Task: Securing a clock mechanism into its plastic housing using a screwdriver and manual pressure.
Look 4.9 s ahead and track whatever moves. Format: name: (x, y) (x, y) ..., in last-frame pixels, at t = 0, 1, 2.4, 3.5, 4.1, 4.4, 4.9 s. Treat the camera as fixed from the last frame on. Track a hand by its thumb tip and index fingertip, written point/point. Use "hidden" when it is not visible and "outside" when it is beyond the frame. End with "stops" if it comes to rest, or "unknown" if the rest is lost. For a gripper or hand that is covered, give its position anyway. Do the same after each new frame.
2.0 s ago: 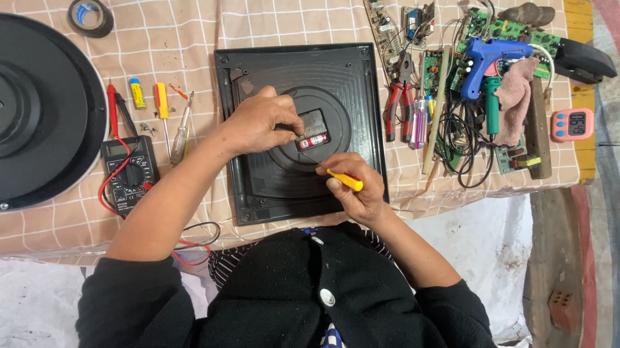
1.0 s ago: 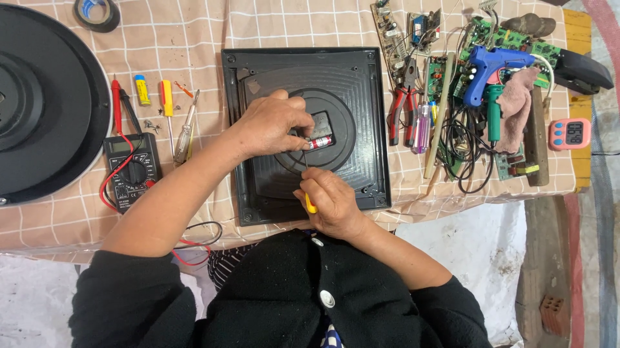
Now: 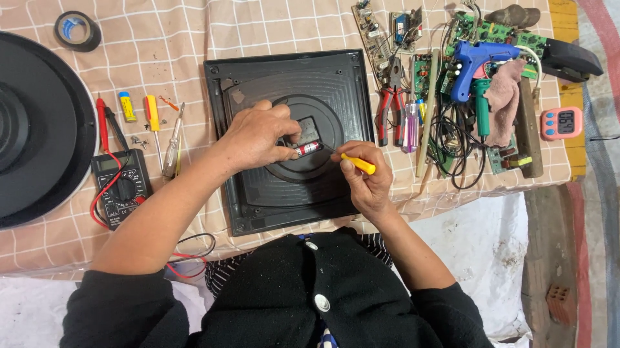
yellow-handled screwdriver: (349, 160) (352, 159) (358, 157) (342, 164) (370, 172) (361, 187) (314, 165)
left hand: (295, 159)/(290, 146) (297, 159)/(289, 147) (294, 158)/(288, 146) (294, 158)/(290, 147) (296, 157)/(289, 147) (292, 147)/(286, 147) (288, 149)/(289, 139)
right hand: (345, 160)/(347, 154) (348, 160)/(351, 155) (356, 158)/(358, 152) (329, 165)/(335, 158) (367, 174)/(367, 163) (342, 180)/(342, 176) (302, 157)/(301, 152)

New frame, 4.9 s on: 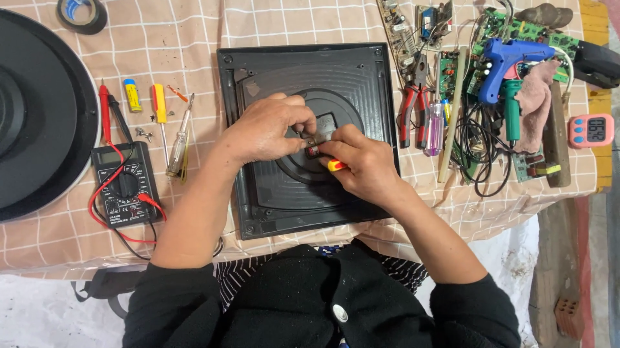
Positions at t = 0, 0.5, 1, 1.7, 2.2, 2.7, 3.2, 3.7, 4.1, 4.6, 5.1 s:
yellow-handled screwdriver: (334, 165) (317, 155) (312, 155) (321, 149) (417, 169) (412, 161) (402, 160) (412, 158) (446, 167) (396, 148) (395, 150)
red and white AA battery: (316, 149) hidden hidden hidden (325, 147) stops
left hand: (305, 146)/(306, 136) (299, 148)/(308, 127) (297, 150)/(304, 129) (299, 150)/(305, 130) (312, 150)/(310, 136) (315, 151)/(310, 138) (315, 156)/(310, 137) (313, 154)/(310, 138) (313, 157)/(310, 142) (311, 151)/(306, 158) (311, 144)/(305, 157)
right hand: (321, 156)/(321, 150) (309, 155)/(308, 150) (303, 156)/(312, 152) (309, 161)/(308, 143) (390, 162)/(389, 150) (391, 156)/(389, 143) (379, 159)/(379, 149) (391, 157)/(391, 145) (452, 158)/(431, 140) (435, 144)/(404, 139) (432, 146)/(400, 140)

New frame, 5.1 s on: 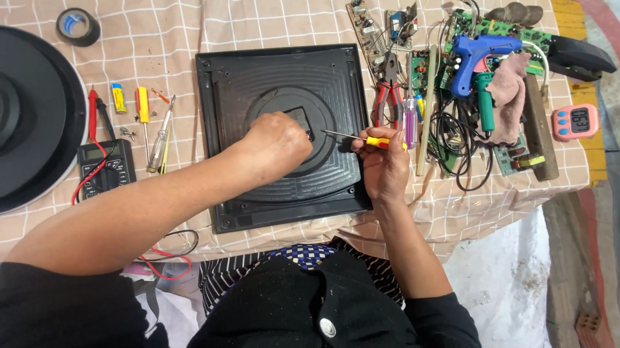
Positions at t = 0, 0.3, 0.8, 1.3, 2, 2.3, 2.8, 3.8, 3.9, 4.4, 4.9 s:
yellow-handled screwdriver: (368, 140) (366, 141) (365, 147) (350, 157) (335, 136) (340, 133) (343, 131) (329, 136) (329, 134) (328, 134) (380, 131)
red and white AA battery: (301, 136) (302, 136) (296, 139) (296, 139) (293, 138) (288, 143) (281, 151) (293, 140) stops
left hand: (285, 137)/(280, 150) (286, 136)/(276, 152) (279, 142)/(273, 143) (281, 146)/(273, 143) (277, 144)/(268, 145) (272, 145)/(272, 149) (266, 163)/(268, 152) (285, 150)/(279, 145) (285, 151)/(279, 145) (285, 148)/(280, 145) (284, 144)/(281, 144)
right hand: (403, 134)/(373, 131) (402, 136)/(372, 132) (396, 146)/(370, 143) (353, 160)/(344, 152) (317, 133)/(320, 134) (322, 130)/(327, 133) (325, 125)/(328, 132) (309, 134)/(316, 133) (309, 133)/(315, 132) (307, 132)/(314, 133) (399, 123)/(375, 128)

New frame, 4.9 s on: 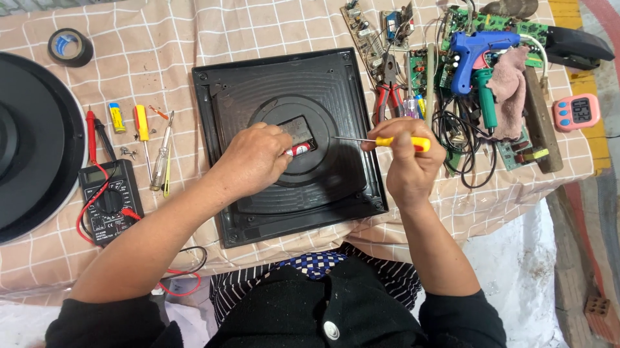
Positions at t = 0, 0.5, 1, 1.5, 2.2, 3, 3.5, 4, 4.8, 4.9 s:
yellow-handled screwdriver: (386, 141) (381, 143) (379, 143) (379, 143) (379, 143) (380, 142) (379, 142) (379, 141) (402, 152) (397, 153)
red and white AA battery: (298, 149) (301, 148) (300, 149) (300, 149) (299, 149) (300, 151) (300, 149) (300, 149) (311, 147) (312, 146)
left hand: (287, 157)/(283, 156) (287, 155)/(287, 156) (282, 151)/(287, 150) (288, 156)/(292, 146) (287, 155)/(277, 154) (288, 155)/(283, 140) (283, 156)/(281, 138) (284, 158)/(300, 133) (294, 188)/(306, 146) (299, 191)/(310, 144)
right hand: (405, 134)/(380, 138) (410, 131)/(382, 138) (414, 130)/(383, 135) (415, 130)/(383, 137) (416, 130)/(385, 136) (415, 130)/(385, 136) (414, 129)/(385, 135) (415, 128)/(385, 135) (448, 141)/(409, 143) (441, 142)/(403, 145)

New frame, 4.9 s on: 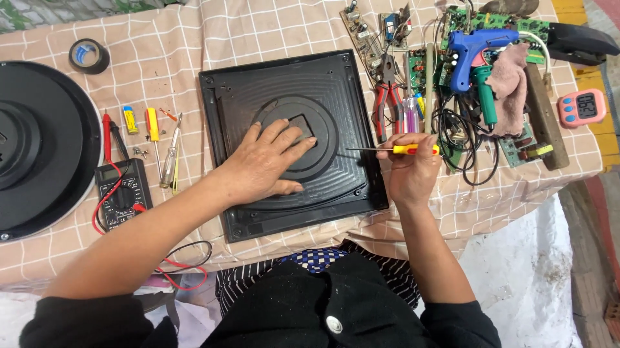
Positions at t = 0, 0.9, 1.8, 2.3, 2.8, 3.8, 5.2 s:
yellow-handled screwdriver: (395, 149) (352, 156) (353, 143) (346, 158) (340, 161) (373, 156) (384, 150)
red and white AA battery: (312, 143) (304, 145) (305, 142) (307, 141) (296, 132) (305, 144) (298, 148)
left hand: (300, 186)/(310, 141) (306, 153)/(304, 142) (301, 149)/(297, 145) (305, 149)/(296, 145) (302, 141)/(294, 135) (302, 148)/(301, 146) (286, 154)/(285, 139)
right hand: (437, 137)/(401, 141) (354, 157)/(347, 151) (369, 127)/(351, 137) (340, 156)/(336, 152) (332, 161)/(334, 154) (381, 156)/(369, 150) (424, 136)/(390, 144)

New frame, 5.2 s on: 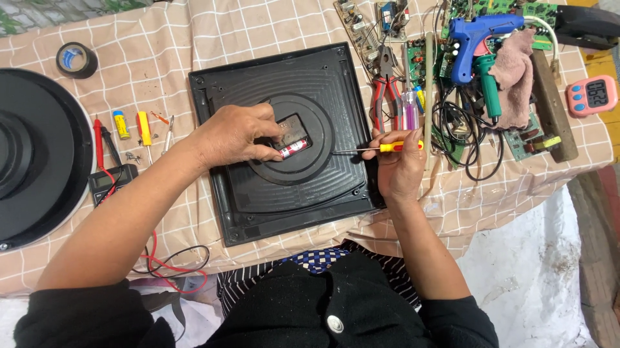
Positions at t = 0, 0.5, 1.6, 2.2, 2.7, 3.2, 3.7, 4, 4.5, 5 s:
yellow-handled screwdriver: (382, 148) (378, 150) (398, 147) (299, 151) (290, 147) (286, 150) (289, 141) (302, 126) (432, 126) (357, 155)
left hand: (280, 155)/(279, 140) (286, 156)/(279, 138) (280, 137)/(278, 129) (271, 126)/(271, 100) (276, 137)/(273, 104) (276, 139)/(273, 105) (276, 140)/(273, 106) (279, 134)/(272, 103) (293, 145)/(276, 104) (304, 141)/(288, 97)
right hand: (423, 132)/(388, 141) (416, 132)/(383, 142) (441, 139)/(402, 143) (289, 155)/(287, 144) (282, 156)/(278, 145) (283, 157)/(276, 147) (288, 152)/(285, 142) (287, 144)/(289, 130) (439, 96)/(421, 91) (344, 162)/(343, 142)

